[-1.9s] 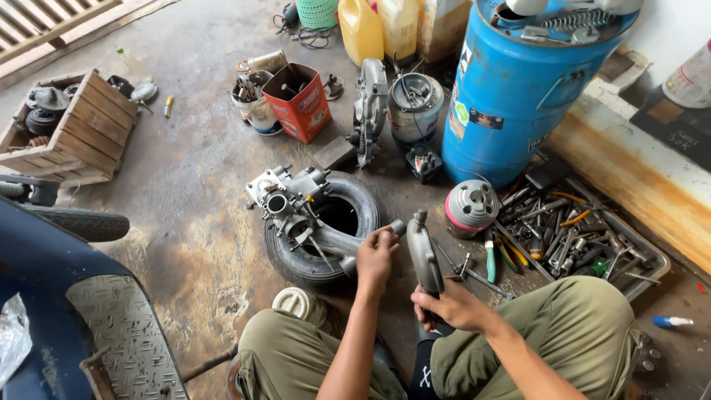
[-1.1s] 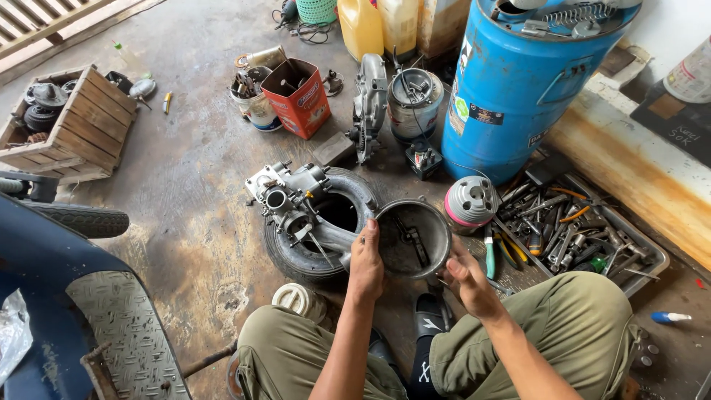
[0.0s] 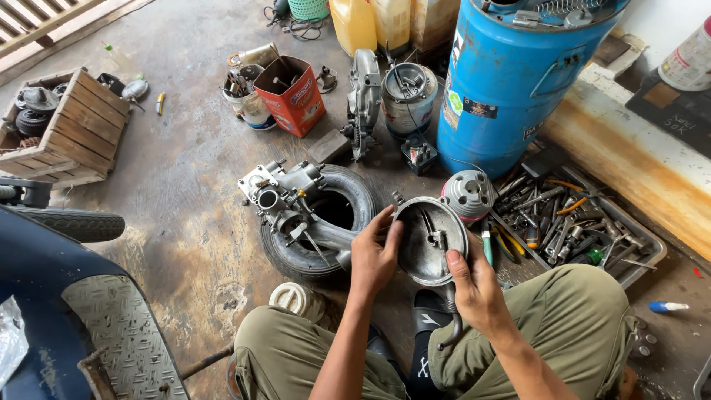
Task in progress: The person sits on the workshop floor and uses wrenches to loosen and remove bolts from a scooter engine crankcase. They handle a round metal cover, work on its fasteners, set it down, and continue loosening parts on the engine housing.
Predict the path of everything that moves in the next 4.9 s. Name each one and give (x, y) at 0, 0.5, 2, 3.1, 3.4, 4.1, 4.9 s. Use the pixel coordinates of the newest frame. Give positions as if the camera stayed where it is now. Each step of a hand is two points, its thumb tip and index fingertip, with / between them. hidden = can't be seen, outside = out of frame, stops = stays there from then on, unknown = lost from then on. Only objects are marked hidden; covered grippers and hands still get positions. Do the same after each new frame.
left hand: (399, 227)/(392, 208) (363, 225)/(384, 240) (436, 255)/(430, 235) (420, 239)/(428, 240) (413, 240)/(409, 229) (372, 238)/(377, 228) (393, 259)/(415, 256)
right hand: (451, 254)/(446, 225) (456, 256)/(454, 223) (447, 262)/(450, 223) (429, 279)/(454, 235) (439, 274)/(462, 232) (462, 265)/(472, 228) (471, 279)/(472, 226)

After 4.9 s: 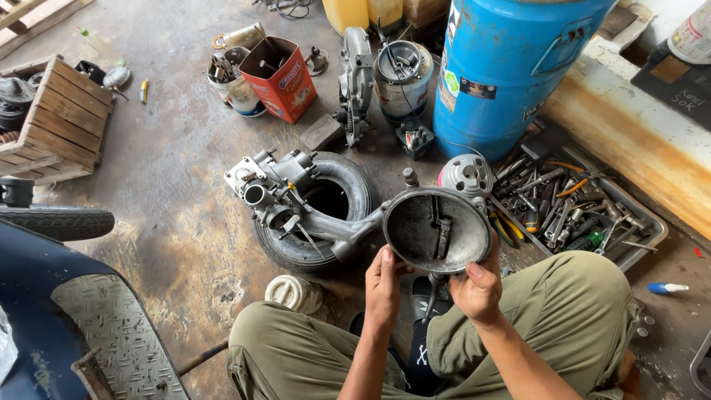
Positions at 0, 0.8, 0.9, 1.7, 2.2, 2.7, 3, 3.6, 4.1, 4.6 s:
round metal clutch cover with lever: (437, 230) (391, 227) (385, 219) (366, 203) (363, 200) (360, 198) (367, 198) (377, 206) (411, 203) (423, 201)
left hand: (389, 252)/(412, 248) (338, 242)/(375, 215) (335, 234)/(371, 208) (340, 233)/(358, 199) (334, 228)/(356, 193) (329, 230)/(355, 194) (334, 232)/(361, 196) (345, 234)/(367, 203) (395, 216)/(390, 192) (359, 199)/(369, 209)
right hand: (470, 270)/(471, 215) (419, 241)/(417, 231) (425, 242)/(424, 216) (430, 282)/(408, 263) (435, 271)/(412, 264) (418, 273)/(407, 263) (424, 288)/(399, 259) (413, 286)/(400, 281) (432, 221)/(430, 217) (440, 215)/(445, 219)

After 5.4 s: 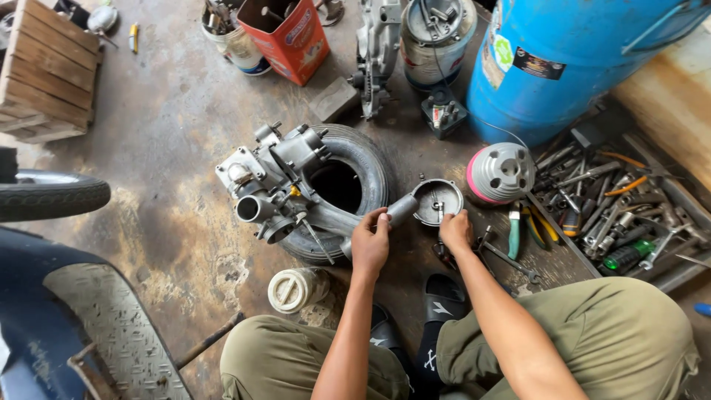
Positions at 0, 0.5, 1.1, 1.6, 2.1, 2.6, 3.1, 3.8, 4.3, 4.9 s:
grey engine crankcase with carburetor: (284, 189) (283, 191) (292, 203) (286, 198) (286, 197) (302, 214) (310, 214) (302, 217) (300, 218) (297, 221)
cream plastic jar with lid: (298, 289) (298, 289) (298, 289) (298, 289) (298, 289) (298, 289) (298, 289) (257, 302) (234, 307) (227, 309)
left hand: (383, 218)/(387, 211) (336, 242)/(343, 235) (259, 212)/(267, 217) (270, 224)/(281, 222) (270, 213)/(267, 211) (274, 218)/(277, 213) (263, 280)/(263, 261) (281, 295)/(233, 285) (248, 284)/(201, 300) (283, 233)/(277, 241)
right hand: (453, 215)/(456, 217) (447, 208)/(459, 207) (367, 205)/(374, 191) (336, 228)/(332, 222) (293, 249)/(316, 238) (304, 265)/(339, 254) (317, 260)/(348, 248) (309, 259)/(349, 240) (306, 261)/(347, 242) (336, 232)/(352, 229)

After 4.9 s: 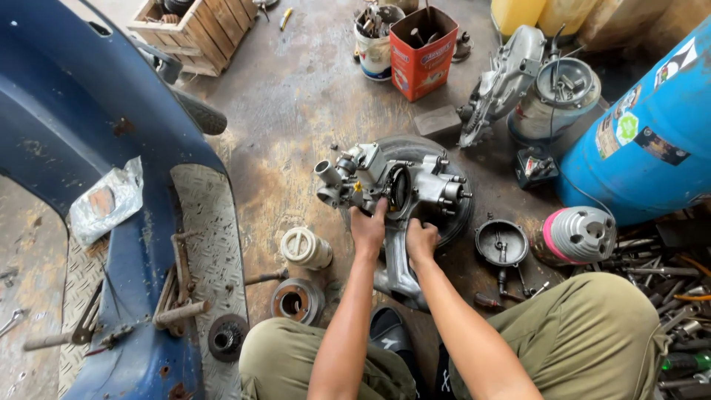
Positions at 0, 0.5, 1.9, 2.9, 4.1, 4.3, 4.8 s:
grey engine crankcase with carburetor: (396, 192) (394, 186) (407, 186) (413, 182) (431, 179) (435, 177) (427, 173)
left hand: (385, 196)/(368, 203) (381, 199)/(364, 207) (373, 194)/(362, 181) (378, 195)/(368, 187) (392, 196)/(385, 181) stops
right hand: (415, 219)/(425, 224) (451, 176)/(461, 190) (462, 218)/(479, 223) (461, 218)/(464, 223) (477, 221)/(482, 232) (492, 212)/(490, 217) (456, 181)/(455, 185)

